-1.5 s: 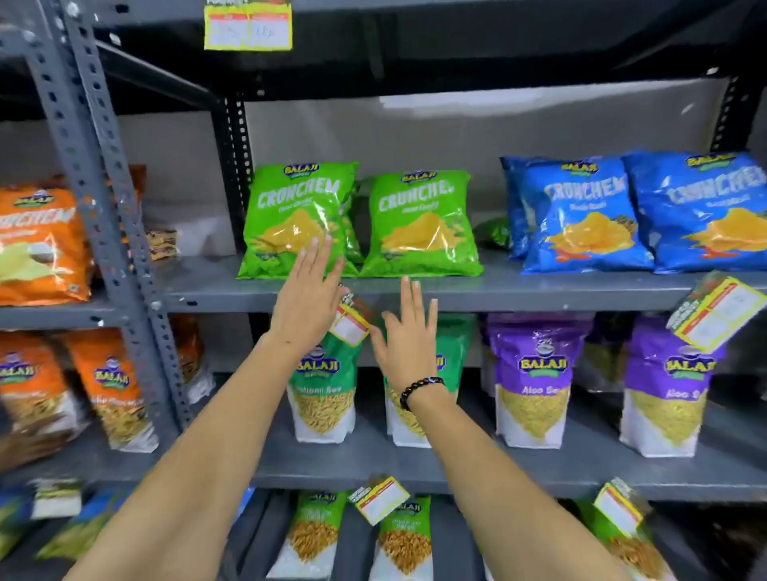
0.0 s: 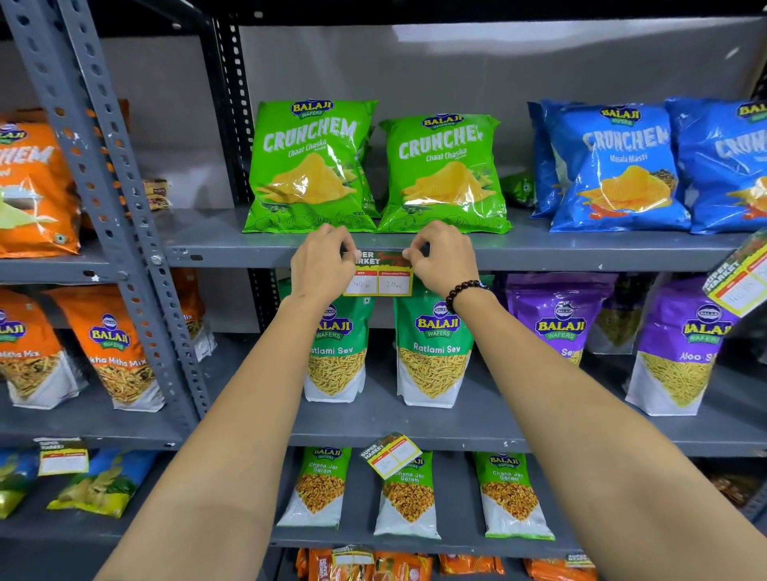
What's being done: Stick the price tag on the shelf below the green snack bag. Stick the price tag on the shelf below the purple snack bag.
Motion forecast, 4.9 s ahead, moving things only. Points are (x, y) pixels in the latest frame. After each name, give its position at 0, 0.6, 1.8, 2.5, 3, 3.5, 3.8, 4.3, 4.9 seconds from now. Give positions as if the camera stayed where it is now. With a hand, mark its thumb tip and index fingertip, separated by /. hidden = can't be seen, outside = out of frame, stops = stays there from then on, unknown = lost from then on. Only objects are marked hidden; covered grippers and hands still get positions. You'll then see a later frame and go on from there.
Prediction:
yellow and red price tag: (392, 455) (392, 455) (392, 455) (377, 460) (377, 449) (378, 453) (385, 453) stops
left hand: (353, 248)/(351, 252) (362, 249)/(348, 240) (368, 453)/(357, 452) (351, 449)/(350, 453) (353, 434)/(351, 436) (372, 438)/(352, 428) (382, 449)/(360, 414) (588, 457)/(576, 417) (626, 440)/(620, 431)
right hand: (405, 246)/(414, 259) (399, 242)/(416, 241) (401, 434)/(399, 429) (402, 451)/(406, 450) (399, 439)/(404, 439) (385, 436)/(407, 423) (418, 439)/(427, 412) (647, 468)/(648, 445) (654, 462)/(656, 469)

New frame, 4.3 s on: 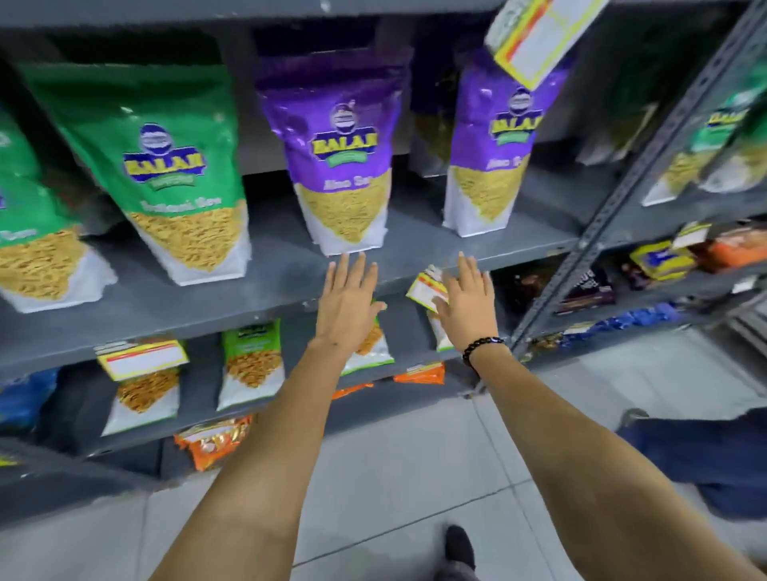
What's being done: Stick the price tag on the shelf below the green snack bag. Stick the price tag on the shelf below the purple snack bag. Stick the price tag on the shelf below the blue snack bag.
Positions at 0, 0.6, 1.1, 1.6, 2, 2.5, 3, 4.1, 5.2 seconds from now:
yellow and red price tag: (429, 289) (442, 288) (456, 290) (454, 280) (455, 280) (458, 282) (501, 283) stops
yellow and red price tag: (542, 31) (542, 31) (542, 31) (542, 31) (542, 31) (542, 31) (542, 31) (514, 56) (511, 27)
left hand: (382, 299)/(372, 259) (428, 270)/(426, 261) (423, 283)/(426, 288) (420, 281)/(427, 277) (421, 277)/(425, 275) (435, 270)/(419, 253) (478, 159)/(444, 95) outside outside
right hand: (440, 296)/(445, 272) (456, 285)/(459, 290) (474, 273)/(474, 279) (467, 266)/(468, 268) (466, 264)/(468, 264) (450, 266)/(465, 246) (535, 150)/(563, 94) outside/(568, 11) outside

